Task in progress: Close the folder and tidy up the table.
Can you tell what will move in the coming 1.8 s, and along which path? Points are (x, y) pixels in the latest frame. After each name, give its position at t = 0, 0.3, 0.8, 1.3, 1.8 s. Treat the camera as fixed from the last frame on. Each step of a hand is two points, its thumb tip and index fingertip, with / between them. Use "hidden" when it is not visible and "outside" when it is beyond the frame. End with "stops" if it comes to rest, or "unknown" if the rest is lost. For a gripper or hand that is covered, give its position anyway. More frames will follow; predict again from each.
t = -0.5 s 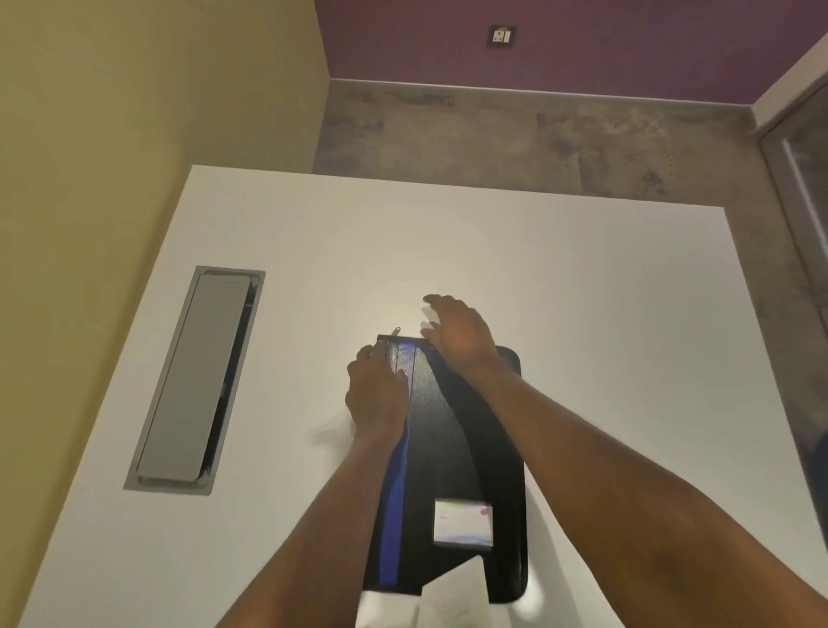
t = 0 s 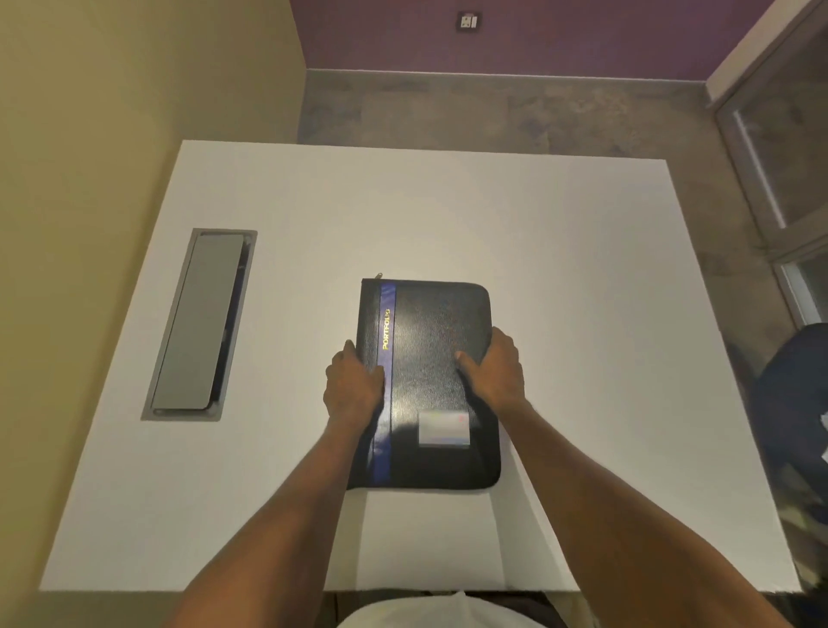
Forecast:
black portfolio folder with blue stripe: (426, 379) (426, 381) (418, 377) (365, 292) (346, 251)
left hand: (379, 366)/(357, 356) (379, 404)/(358, 398) (372, 402)/(356, 401) (321, 312)/(302, 312) (306, 271)/(289, 270)
right hand: (457, 352)/(484, 336) (462, 417)/(487, 400) (456, 410)/(492, 392) (403, 321)/(437, 303) (384, 276)/(412, 262)

